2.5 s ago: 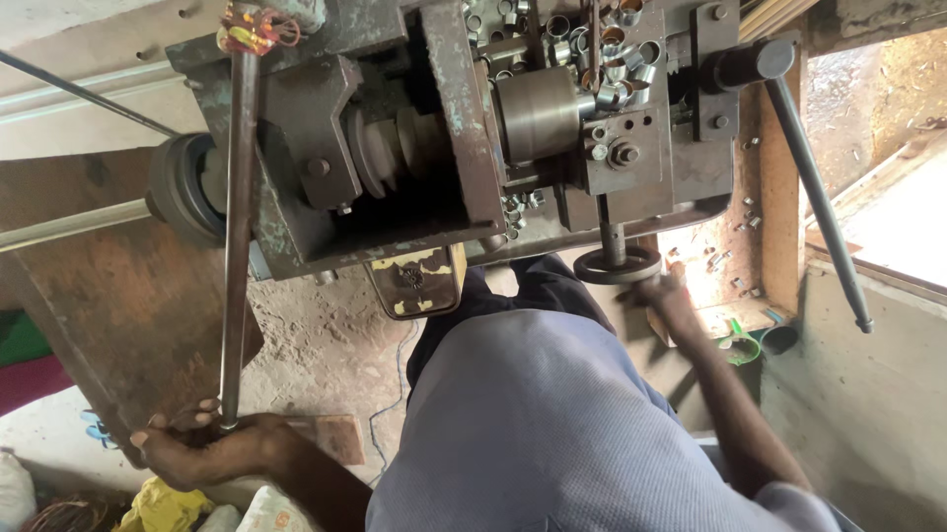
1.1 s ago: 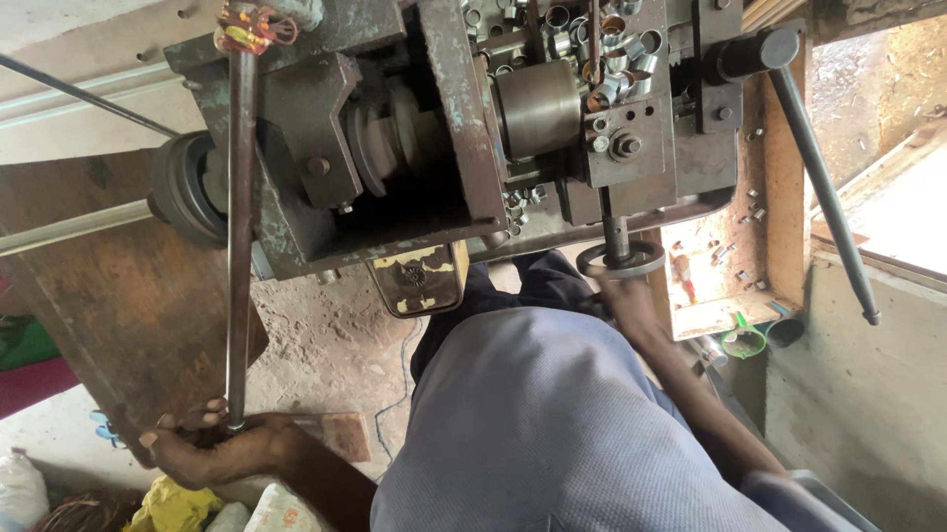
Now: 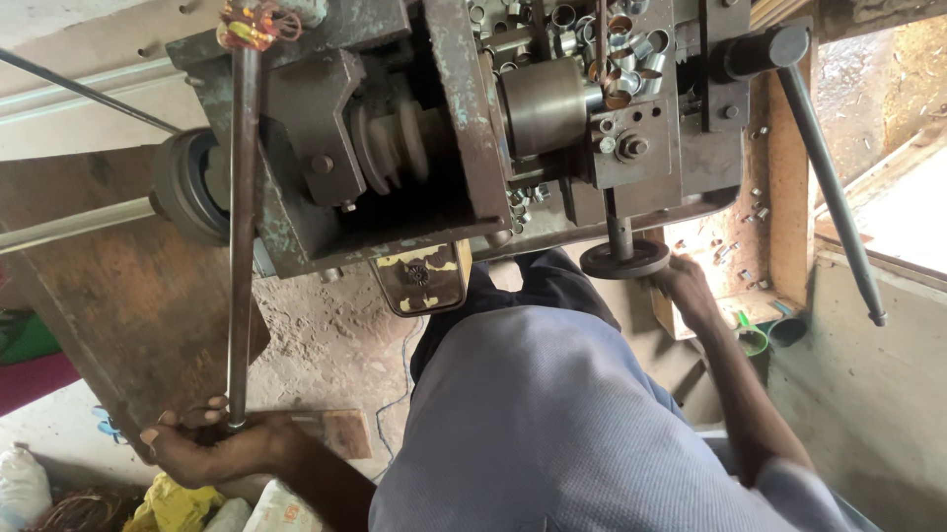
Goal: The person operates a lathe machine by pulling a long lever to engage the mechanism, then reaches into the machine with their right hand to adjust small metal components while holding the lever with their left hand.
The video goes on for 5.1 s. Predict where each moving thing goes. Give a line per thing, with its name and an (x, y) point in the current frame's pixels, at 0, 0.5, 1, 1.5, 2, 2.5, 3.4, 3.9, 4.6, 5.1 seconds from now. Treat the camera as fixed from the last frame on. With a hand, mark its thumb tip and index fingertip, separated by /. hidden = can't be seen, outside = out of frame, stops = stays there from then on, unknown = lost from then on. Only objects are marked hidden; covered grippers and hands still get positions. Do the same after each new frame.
left hand: (154, 438)/(167, 411) (202, 421)/(169, 420) (190, 426)/(160, 418) (200, 406)/(159, 424) (223, 410)/(180, 430) (204, 433)/(168, 421) (145, 438)/(173, 411) (149, 431)/(175, 408) (173, 422)/(144, 421) (197, 401)/(155, 420)
right hand: (651, 270)/(641, 277) (695, 243)/(651, 253) (697, 231)/(645, 241) (601, 260)/(599, 252) (621, 256)/(621, 249) (627, 262)/(622, 264) (695, 237)/(646, 250) (588, 259)/(582, 259) (589, 267)/(589, 265) (600, 283)/(595, 274)

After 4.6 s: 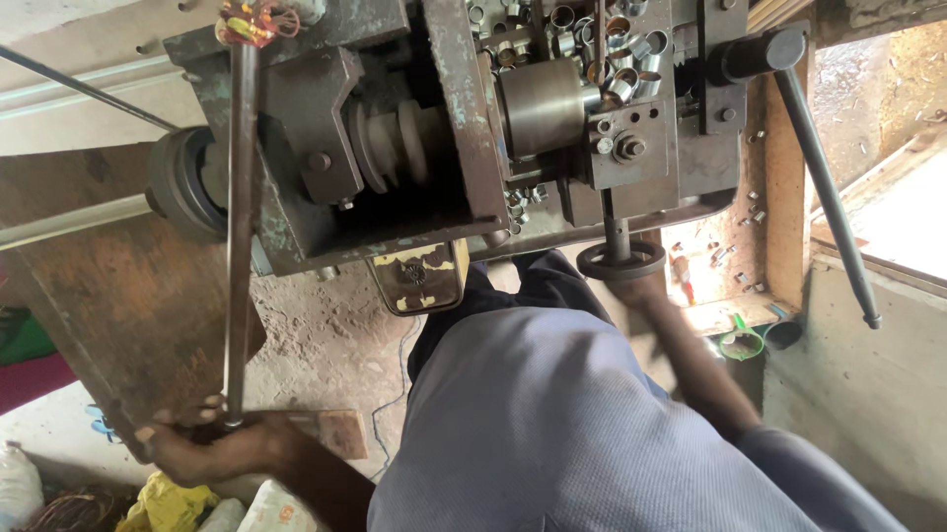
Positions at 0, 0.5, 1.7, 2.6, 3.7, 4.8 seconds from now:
left hand: (169, 426)/(140, 426) (194, 405)/(151, 424) (137, 435)/(165, 413) (145, 435)/(172, 414) (192, 397)/(142, 424) (218, 411)/(185, 434)
right hand: (584, 270)/(584, 268) (595, 285)/(590, 277) (579, 264)/(576, 269) (633, 282)/(617, 289) (690, 239)/(640, 251) (607, 261)/(603, 259)

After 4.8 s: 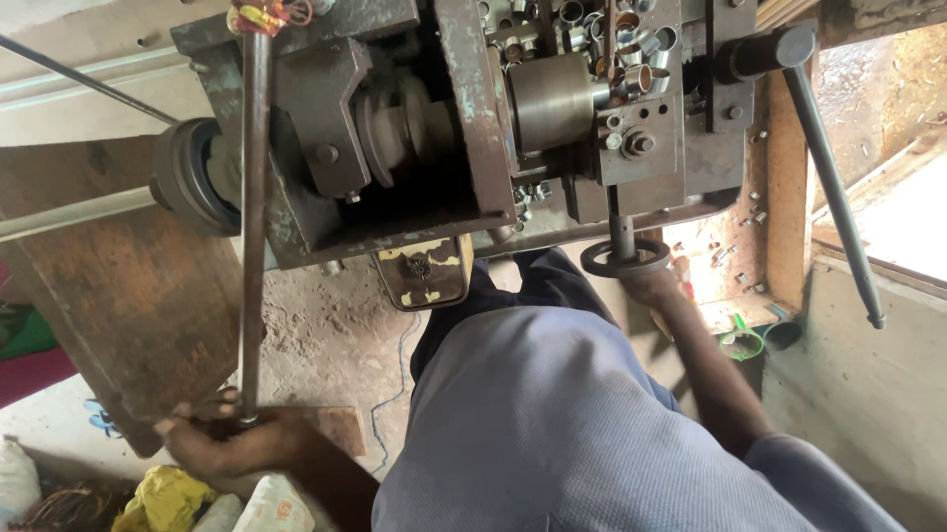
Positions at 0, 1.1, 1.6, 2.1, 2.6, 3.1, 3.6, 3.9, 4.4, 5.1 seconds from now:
left hand: (221, 406)/(187, 428) (187, 414)/(149, 409) (152, 431)/(177, 403) (156, 425)/(174, 406) (149, 426)/(175, 400) (148, 426)/(180, 395) (146, 426)/(179, 401) (147, 428)/(177, 401) (197, 413)/(167, 408) (150, 434)/(180, 405)
right hand: (611, 262)/(607, 260) (696, 241)/(647, 251) (688, 249)/(640, 277) (625, 293)/(613, 301) (576, 283)/(582, 280) (643, 262)/(621, 269) (696, 240)/(648, 248) (695, 238)/(643, 252) (648, 270)/(638, 270) (601, 287)/(602, 295)

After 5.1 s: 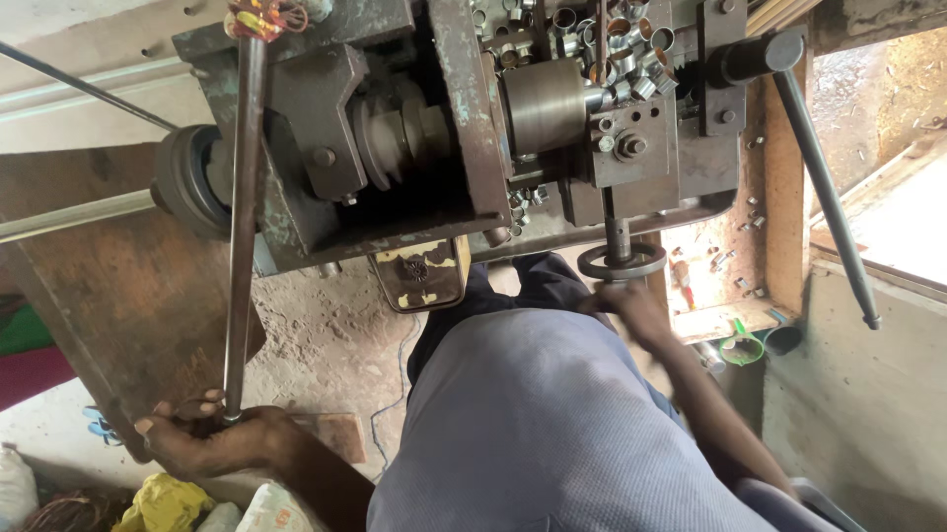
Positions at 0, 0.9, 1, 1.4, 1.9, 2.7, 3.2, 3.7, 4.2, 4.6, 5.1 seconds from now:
left hand: (148, 434)/(179, 405) (143, 429)/(168, 409) (149, 432)/(172, 405) (199, 414)/(164, 414) (212, 417)/(173, 419) (136, 431)/(163, 410) (144, 426)/(167, 406) (143, 432)/(167, 406) (143, 432)/(164, 412) (223, 424)/(177, 425) (140, 434)/(171, 410)
right hand: (598, 287)/(599, 296) (693, 240)/(641, 253) (695, 238)/(643, 257) (659, 254)/(626, 274) (619, 296)/(609, 305) (598, 260)/(594, 265) (691, 243)/(641, 256) (691, 238)/(640, 252) (614, 260)/(608, 257) (586, 270)/(603, 263) (642, 274)/(636, 274)

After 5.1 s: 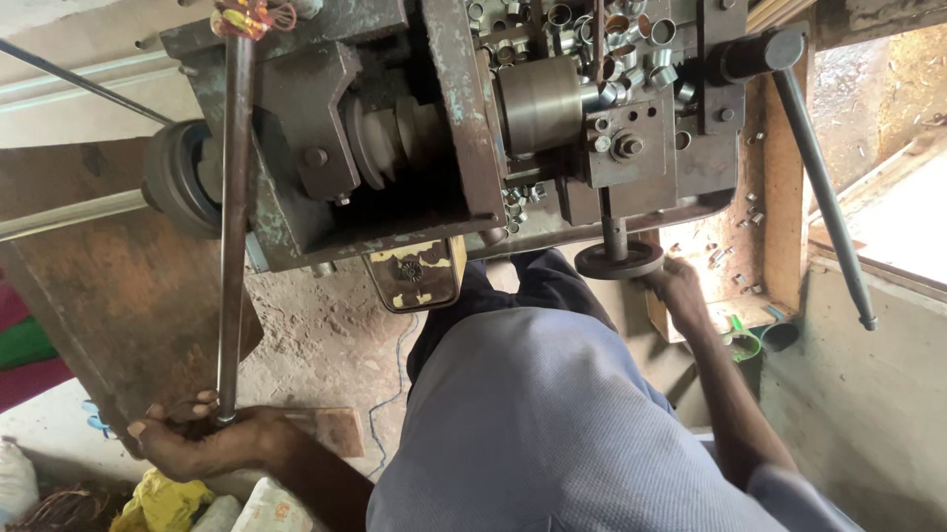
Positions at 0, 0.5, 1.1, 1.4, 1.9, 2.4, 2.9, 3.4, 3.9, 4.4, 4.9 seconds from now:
left hand: (135, 432)/(166, 407) (135, 435)/(163, 412) (139, 434)/(168, 411) (202, 425)/(158, 426) (194, 424)/(152, 415) (129, 434)/(161, 408) (136, 440)/(159, 411) (174, 422)/(146, 419) (188, 416)/(152, 426) (148, 434)/(158, 411) (181, 419)/(142, 422)
right hand: (643, 271)/(636, 271) (684, 246)/(639, 257) (689, 240)/(638, 254) (624, 265)/(627, 260) (589, 291)/(586, 290) (589, 284)/(592, 288) (652, 262)/(620, 275) (689, 239)/(638, 253) (647, 264)/(622, 277) (602, 299)/(598, 309) (593, 289)/(584, 296)

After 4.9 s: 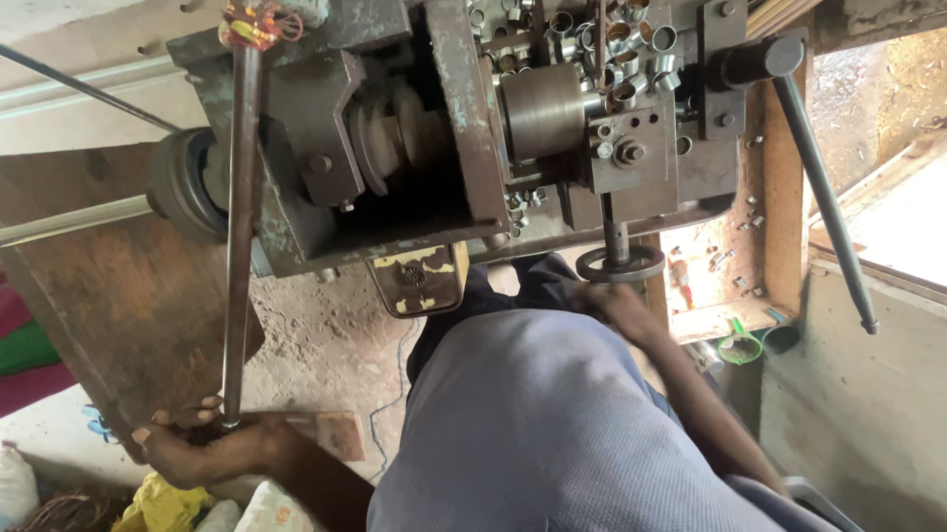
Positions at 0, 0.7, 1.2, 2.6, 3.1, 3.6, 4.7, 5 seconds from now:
left hand: (183, 421)/(144, 424) (179, 421)/(151, 424) (147, 439)/(172, 414) (135, 444)/(164, 421) (135, 438)/(166, 412) (131, 432)/(155, 413) (213, 421)/(171, 443) (141, 438)/(164, 414)
right hand: (594, 290)/(585, 296) (688, 245)/(640, 257) (688, 237)/(639, 248) (631, 269)/(623, 264) (688, 249)/(641, 258) (690, 242)/(643, 262) (618, 260)/(617, 247) (588, 285)/(586, 273)

